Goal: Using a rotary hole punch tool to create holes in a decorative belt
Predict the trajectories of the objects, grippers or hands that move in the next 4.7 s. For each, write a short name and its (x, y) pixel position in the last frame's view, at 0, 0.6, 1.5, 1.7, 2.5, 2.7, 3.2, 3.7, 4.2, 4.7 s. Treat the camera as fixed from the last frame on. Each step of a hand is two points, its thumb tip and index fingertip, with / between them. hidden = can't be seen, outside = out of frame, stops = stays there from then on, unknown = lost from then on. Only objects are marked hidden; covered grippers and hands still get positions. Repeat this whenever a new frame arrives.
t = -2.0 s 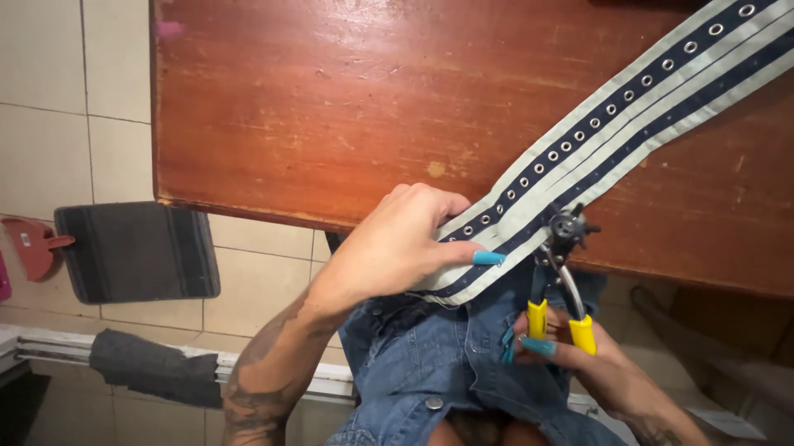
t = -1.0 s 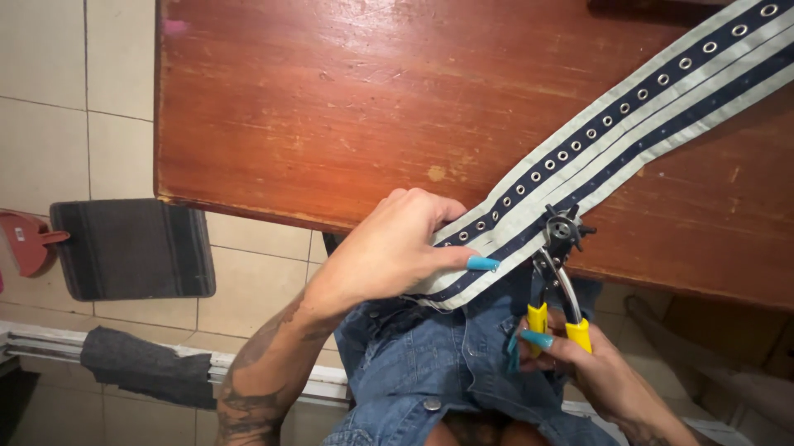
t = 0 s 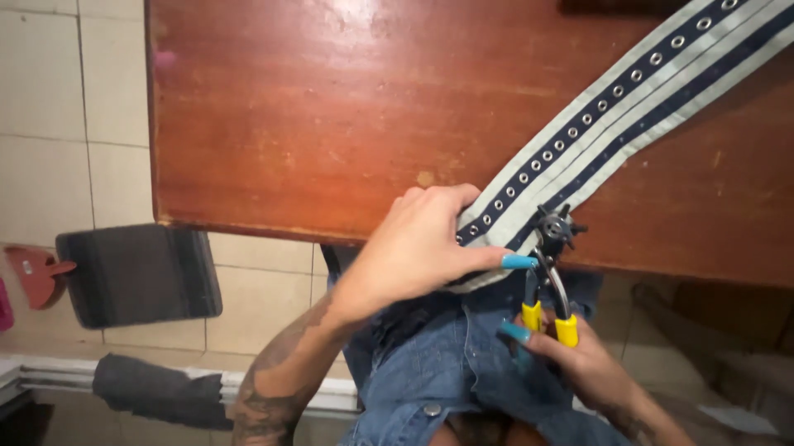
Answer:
striped fabric belt with eyelets: (595, 141) (601, 150) (611, 166) (606, 171) (612, 171) (611, 172) (618, 178) (618, 177) (624, 174) (627, 169)
rotary hole punch with yellow handles: (548, 274) (553, 276) (551, 284) (551, 284) (555, 282) (552, 284) (563, 288) (561, 285) stops
left hand: (514, 255)/(487, 234) (499, 260)/(470, 250) (502, 263)/(485, 246) (497, 267)/(478, 247) (507, 271)/(485, 250) (516, 262)/(495, 239) (507, 260)/(500, 236) (506, 261)/(497, 238) (506, 259)/(501, 238) (506, 255)/(504, 230)
right hand: (524, 339)/(515, 327) (542, 338)/(516, 330) (541, 348)/(513, 333) (543, 346)/(512, 334) (538, 338)/(524, 329) (524, 335)/(521, 342) (546, 343)/(518, 332) (545, 340)/(522, 337) (544, 337)/(519, 327) (539, 335)/(520, 332)

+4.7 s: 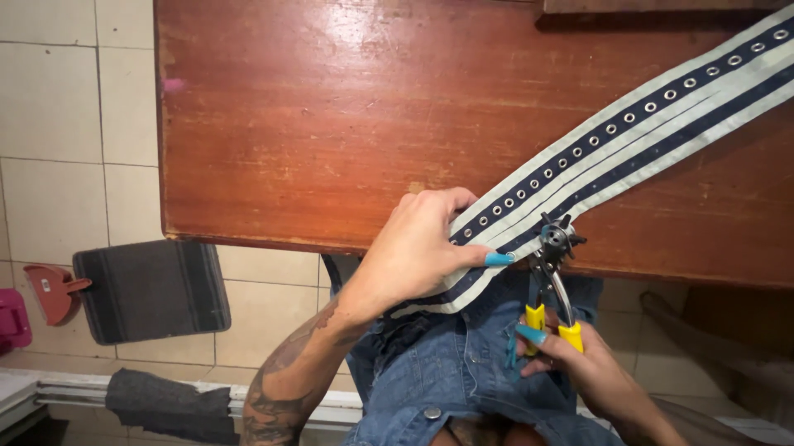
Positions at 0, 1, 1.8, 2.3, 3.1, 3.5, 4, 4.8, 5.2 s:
striped fabric belt with eyelets: (598, 165) (602, 164) (610, 160) (624, 164) (620, 168) (624, 168) (642, 172) (631, 175) (632, 174)
rotary hole punch with yellow handles: (550, 281) (549, 278) (547, 281) (560, 282) (559, 280) (558, 279) (558, 283) (567, 281) (565, 280)
left hand: (489, 253)/(487, 229) (491, 253)/(486, 225) (512, 256)/(501, 221) (527, 253)/(509, 209) (519, 255)/(506, 216) (515, 255)/(507, 215) (551, 257)/(531, 210) (527, 257)/(522, 213) (532, 260)/(522, 214)
right hand: (534, 333)/(516, 331) (534, 331)/(512, 328) (522, 328)/(520, 339) (535, 331)/(519, 328) (538, 327)/(520, 325) (538, 328)/(533, 343) (535, 332)/(527, 337) stops

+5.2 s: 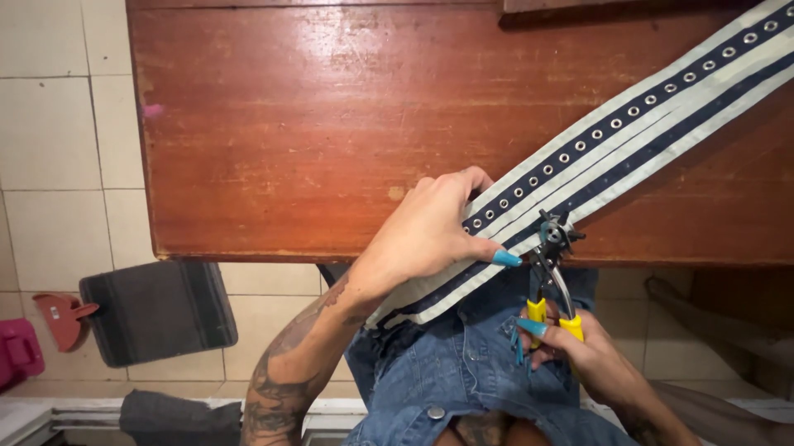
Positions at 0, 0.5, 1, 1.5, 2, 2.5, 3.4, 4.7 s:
left hand: (505, 258)/(493, 213) (521, 260)/(506, 199) (519, 269)/(505, 209) (514, 267)/(498, 211) (511, 267)/(496, 210) (534, 259)/(513, 208) (515, 275)/(500, 213) (529, 262)/(514, 212)
right hand: (535, 326)/(519, 331) (530, 330)/(523, 329) (536, 330)/(514, 326) (537, 325)/(521, 330) (534, 322)/(533, 346) (533, 330)/(528, 328) stops

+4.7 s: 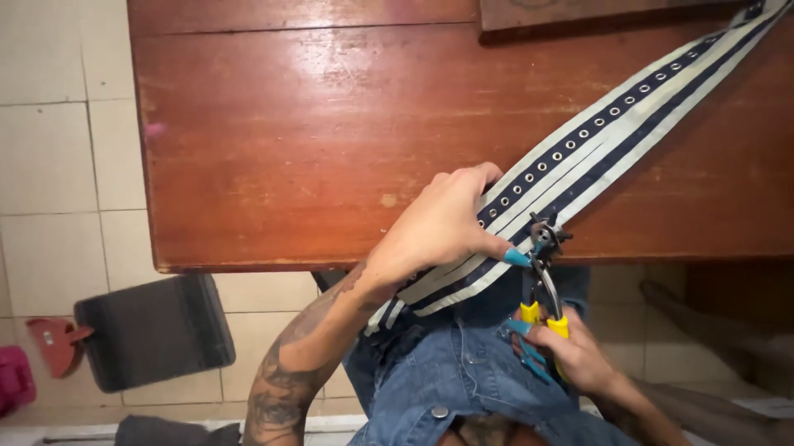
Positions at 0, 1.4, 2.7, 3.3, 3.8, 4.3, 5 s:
striped fabric belt with eyelets: (573, 171) (605, 175) (541, 179) (529, 184) (527, 175) (528, 173) (533, 159)
rotary hole punch with yellow handles: (541, 276) hidden (573, 284) (550, 297) (547, 279) (562, 277) (582, 286)
left hand: (514, 256)/(498, 210) (481, 259)/(478, 194) (471, 246)/(467, 195) (462, 248)/(460, 197) (449, 249)/(454, 198) (445, 246)/(451, 193) (454, 241)/(451, 191)

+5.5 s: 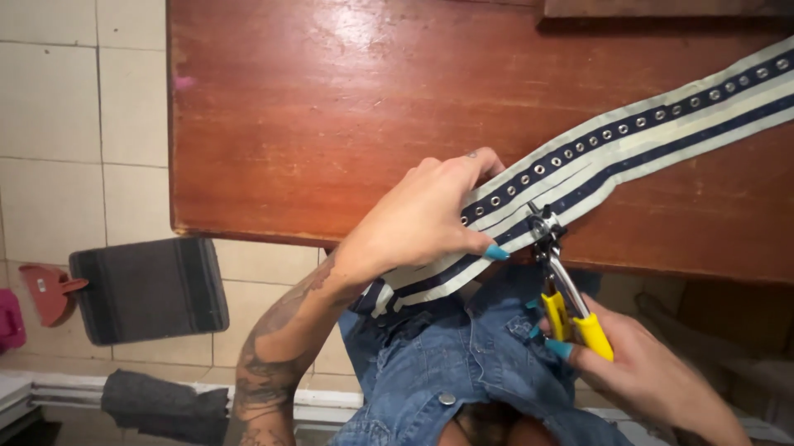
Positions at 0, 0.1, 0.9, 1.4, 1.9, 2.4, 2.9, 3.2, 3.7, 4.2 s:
striped fabric belt with eyelets: (574, 176) (573, 175) (573, 177) (571, 180) (571, 181) (596, 175) (613, 167) (607, 172) (599, 176) (609, 180)
left hand: (489, 246)/(500, 193) (492, 244)/(500, 192) (501, 236)/(506, 184) (505, 240)/(506, 185) (503, 235)/(505, 184) (506, 234)/(510, 190) (509, 243)/(515, 193) (503, 246)/(511, 196) (499, 240)/(509, 198) (528, 255)/(518, 198)
right hand: (570, 349)/(543, 321) (563, 341)/(539, 318) (557, 342)/(534, 333) (557, 337)/(539, 332) (550, 335)/(533, 333) (532, 321)/(552, 341) (543, 330)/(536, 334) (559, 336)/(542, 330) (562, 333)/(557, 353) (547, 324)/(590, 343)

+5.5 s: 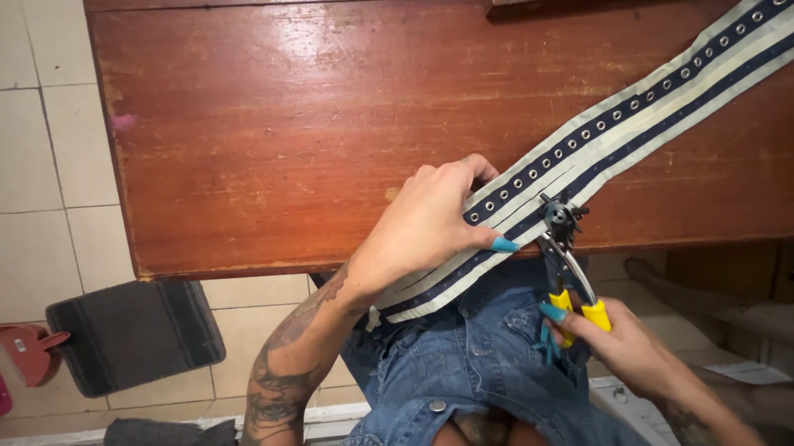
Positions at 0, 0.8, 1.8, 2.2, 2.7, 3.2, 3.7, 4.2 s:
striped fabric belt with eyelets: (579, 165) (581, 177) (580, 176) (577, 177) (591, 177) (581, 181) (581, 178) (585, 173)
left hand: (510, 246)/(498, 200) (522, 247)/(515, 193) (510, 249)/(503, 202) (527, 248)/(515, 196) (535, 245)/(527, 190) (522, 254)/(518, 198) (526, 250)/(519, 197) (542, 248)/(531, 190)
right hand: (557, 314)/(562, 340) (563, 320)/(542, 313) (563, 315)/(558, 339) (552, 316)/(585, 329) (565, 319)/(546, 327) (570, 324)/(551, 320) (559, 318)/(589, 333) (564, 318)/(556, 333)

